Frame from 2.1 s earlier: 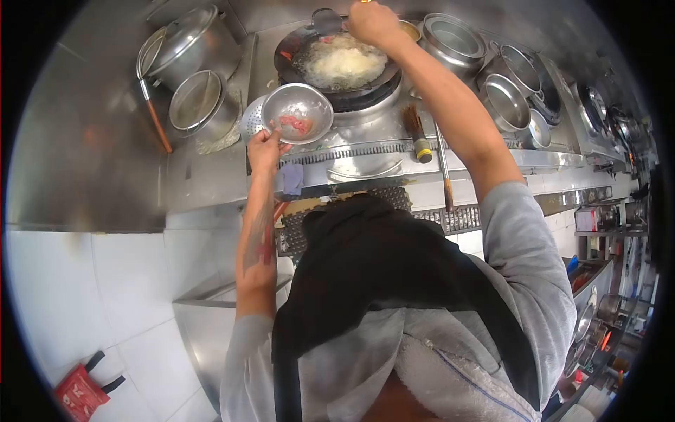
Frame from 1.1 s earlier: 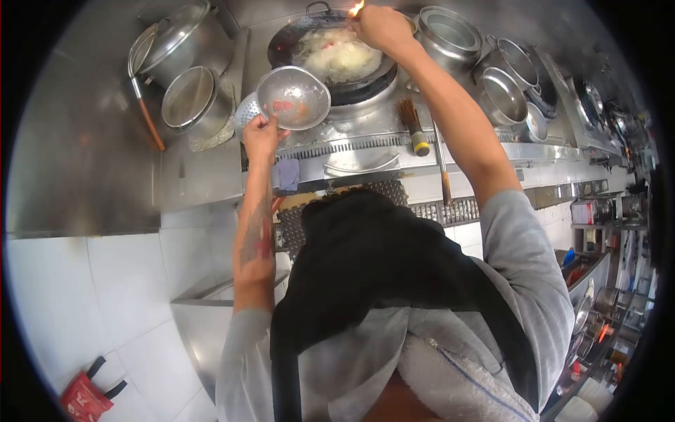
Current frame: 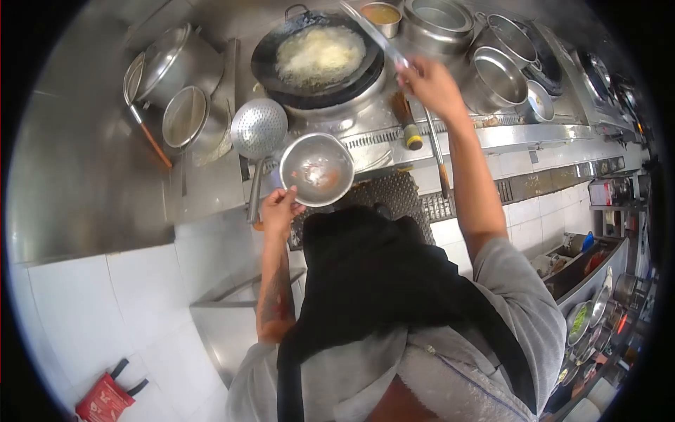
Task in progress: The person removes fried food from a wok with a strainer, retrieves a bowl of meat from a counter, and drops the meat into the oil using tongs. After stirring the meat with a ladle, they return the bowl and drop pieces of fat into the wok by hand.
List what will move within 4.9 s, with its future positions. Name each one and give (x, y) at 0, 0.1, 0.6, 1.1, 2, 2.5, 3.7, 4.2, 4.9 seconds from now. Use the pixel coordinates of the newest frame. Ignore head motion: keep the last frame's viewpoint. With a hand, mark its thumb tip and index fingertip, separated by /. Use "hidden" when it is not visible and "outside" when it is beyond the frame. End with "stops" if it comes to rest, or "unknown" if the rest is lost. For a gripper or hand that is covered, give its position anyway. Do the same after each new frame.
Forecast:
small steel bowl: (316, 169) (323, 186) (325, 198) (459, 269) (542, 348) stops
metal tongs: (377, 37) (387, 100) (440, 192) (513, 306) (518, 260) (251, 249) (225, 168) (225, 168) hidden
wire skimmer with wooden handle: (135, 109) (135, 109) (135, 109) (135, 109) (135, 109) (135, 109) (133, 109) (93, 98) (555, 319)
left hand: (292, 186)/(289, 197) (295, 199)/(293, 209) (291, 213)/(290, 221) (449, 277)/(443, 279) (524, 294)/(524, 288) (256, 266)/(255, 262) (158, 144)/(150, 148) (112, 143)/(119, 132) (476, 305)/(489, 280)
right hand: (399, 66)/(404, 75) (407, 125)/(405, 136) (439, 233)/(428, 226) (505, 335)/(497, 329) (504, 306)/(507, 292) (377, 239)/(378, 226) (312, 234)/(325, 220) (364, 280)/(373, 278) (464, 341)/(468, 339)

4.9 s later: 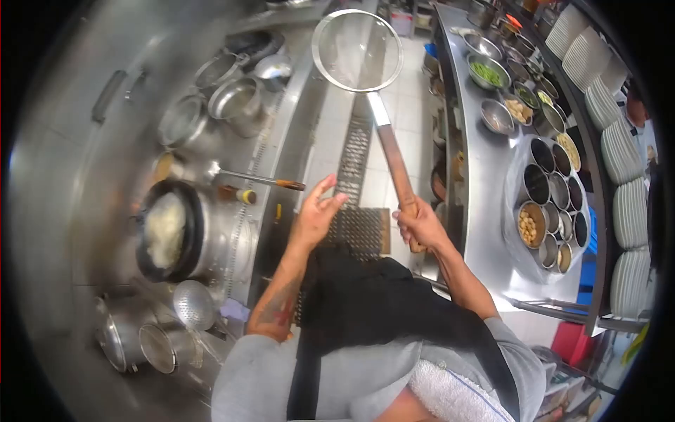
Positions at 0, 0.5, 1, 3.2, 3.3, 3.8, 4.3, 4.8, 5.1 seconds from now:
wire skimmer with wooden handle: (377, 105) (427, 79) (421, 42) outside outside outside outside hidden hidden
left hand: (341, 196)/(333, 177) (326, 90)/(327, 91) (366, 59)/(365, 63) (385, 89)/(390, 97) (386, 93)/(392, 100) (377, 131)/(384, 141) (336, 186)/(341, 183) (222, 319)/(211, 329) (194, 380)/(195, 381)
right hand: (394, 215)/(399, 210) (434, 139)/(438, 144) (425, 80)/(429, 84) (350, 47)/(347, 48) (337, 52)/(337, 53) (347, 93)/(345, 93) (326, 162)/(314, 176) (281, 243)/(271, 242) (275, 209)/(270, 201)

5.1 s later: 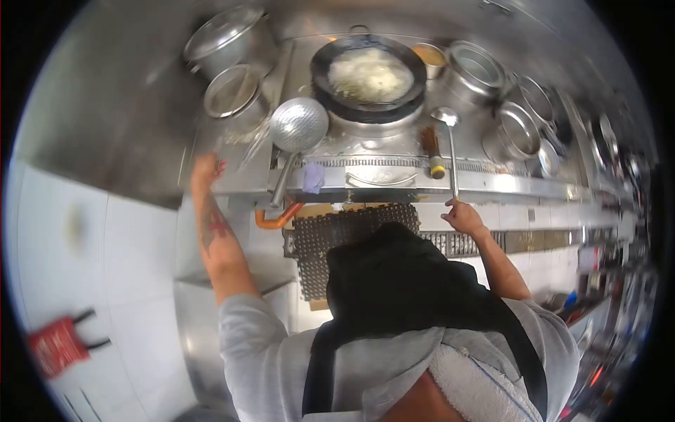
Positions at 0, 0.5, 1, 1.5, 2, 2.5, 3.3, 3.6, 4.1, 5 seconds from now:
mesh strainer with metal handle: (232, 91) (313, 42) (381, 78) (373, 61) (373, 72) (394, 71) (381, 61) (381, 62) (384, 73) (388, 72)
long steel ladle: (452, 160) (452, 165) (449, 162) (470, 136) (462, 110) (449, 92) (418, 76) (441, 61) (413, 87) (467, 159)
meat pieces: hidden hidden hidden (394, 59) (386, 74) (409, 72) (384, 62) (386, 64) hidden hidden
left hand: (215, 151)/(214, 151) (294, 89)/(295, 89) (345, 100)/(347, 105) (361, 97)/(366, 98) (349, 98)/(353, 100) (382, 97)/(387, 97) (357, 106)/(360, 106) (358, 103)/(361, 103) (355, 109)/(358, 112) (333, 153)/(338, 161)
right hand: (444, 217)/(448, 208) (459, 210)/(469, 202) (459, 207)/(461, 203) (474, 183)/(474, 184) (475, 153)/(473, 158) (469, 141)/(472, 133) (450, 124)/(450, 114) (459, 111)/(462, 99) (433, 126)/(430, 114) (466, 208)/(472, 190)

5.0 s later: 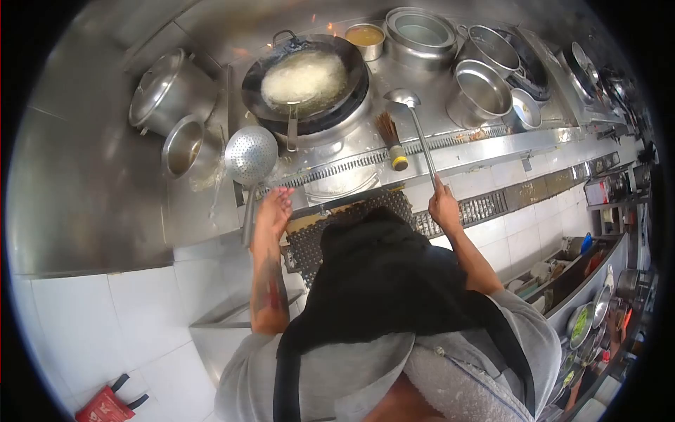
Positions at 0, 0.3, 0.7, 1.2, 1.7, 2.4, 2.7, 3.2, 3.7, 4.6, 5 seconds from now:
mesh strainer with metal handle: (299, 84) (299, 84) (299, 84) (302, 75) (296, 74) (284, 71) (303, 75) (274, 63) (283, 84) (288, 91) (300, 91)
long steel ladle: (423, 145) (416, 132) (416, 132) (419, 120) (377, 90) (333, 61) (333, 96) (308, 95) (294, 115) (345, 99) (441, 160)
meat pieces: hidden hidden hidden hidden (298, 75) (290, 74) (301, 69) (283, 46) (279, 74) hidden hidden
left hand: (275, 186)/(283, 191) (360, 160)/(383, 178) (329, 161)/(362, 169) (295, 112)/(298, 113) (282, 126)/(286, 125) (284, 141)/(288, 138) (293, 140)/(297, 137) (272, 144)/(277, 143) (261, 143)/(264, 141) (261, 136)/(274, 143) (268, 192)/(283, 193)
right hand: (436, 197)/(438, 176) (402, 163)/(404, 137) (406, 173)/(417, 142) (427, 170)/(429, 173) (401, 140)/(398, 134) (375, 104)/(379, 87) (357, 100)/(352, 107) (340, 108)/(340, 113) (329, 126)/(331, 132) (378, 146)/(385, 138) (438, 197)/(442, 199)

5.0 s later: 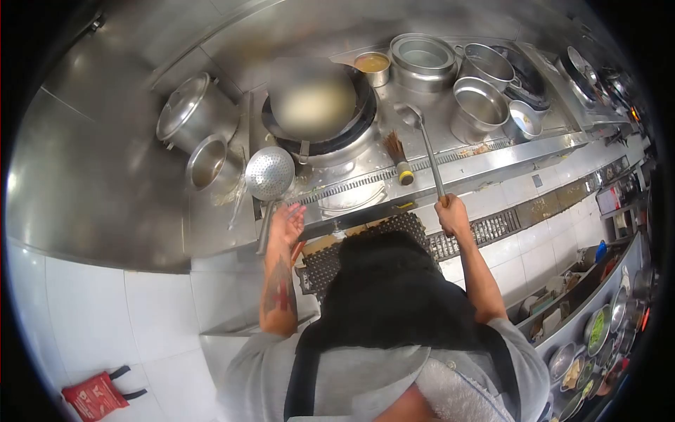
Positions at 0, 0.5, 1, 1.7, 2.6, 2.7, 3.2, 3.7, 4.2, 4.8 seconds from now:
mesh strainer with metal handle: (311, 111) (311, 111) (315, 95) (314, 99) (305, 98) (305, 91) hidden hidden hidden (208, 157)
long steel ladle: (431, 158) (437, 140) (399, 103) (350, 98) (339, 101) (326, 115) (443, 141) (584, 351) (520, 404) (504, 250)
meat pieces: hidden hidden (315, 99) (315, 101) (308, 67) (306, 90) (416, 73) (613, 322) (593, 339) (560, 362)
left hand: (283, 201)/(297, 203) (298, 159)/(308, 165) (301, 143)/(304, 144) (301, 158)/(305, 157) (287, 165)/(293, 166) (282, 161)/(287, 161) (219, 219)/(220, 207) (321, 155)/(309, 147) (462, 165)/(457, 152) (435, 207)/(435, 194)
right hand: (439, 202)/(443, 204) (445, 197)/(446, 195) (416, 154)/(415, 154) (382, 137)/(382, 120) (343, 119)/(340, 126) (330, 144)/(330, 151) (477, 187)/(453, 179) (573, 355)/(570, 355) (515, 405)/(519, 404) (501, 291)/(501, 288)

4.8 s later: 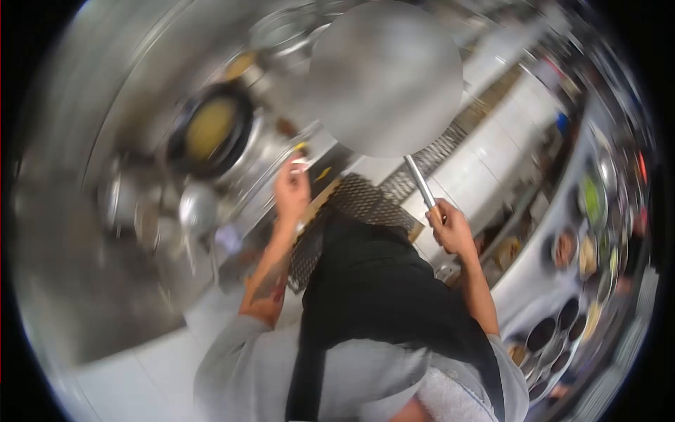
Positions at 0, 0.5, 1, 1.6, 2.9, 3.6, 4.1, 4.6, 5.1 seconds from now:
long steel ladle: (413, 169) (313, 123) (317, 128) (317, 128) (317, 128) (268, 88) (173, 87) (148, 110) (136, 132)
black wok: (211, 128) (211, 128) (211, 128) (211, 128) (211, 128) (211, 128) (211, 130) (201, 133) (179, 158)
small lavender cloth: (229, 239) (229, 239) hidden hidden (224, 239) (207, 178) (210, 162) (192, 176) (159, 208)
left hand: (303, 168)/(299, 157) (265, 248)/(268, 250) (338, 189)/(325, 172) (350, 216)/(341, 223) (223, 237)/(222, 250) (203, 174)/(213, 167) (207, 156)/(210, 154) (189, 168)/(191, 168) (156, 202)/(160, 200)
right hand: (428, 213)/(429, 209) (334, 160)/(339, 146) (393, 287)/(403, 289) (420, 309)/(423, 311) (369, 179)/(373, 172) (287, 126)/(288, 125) (176, 82)/(182, 80) (149, 102)/(154, 99) (138, 131)/(145, 128)

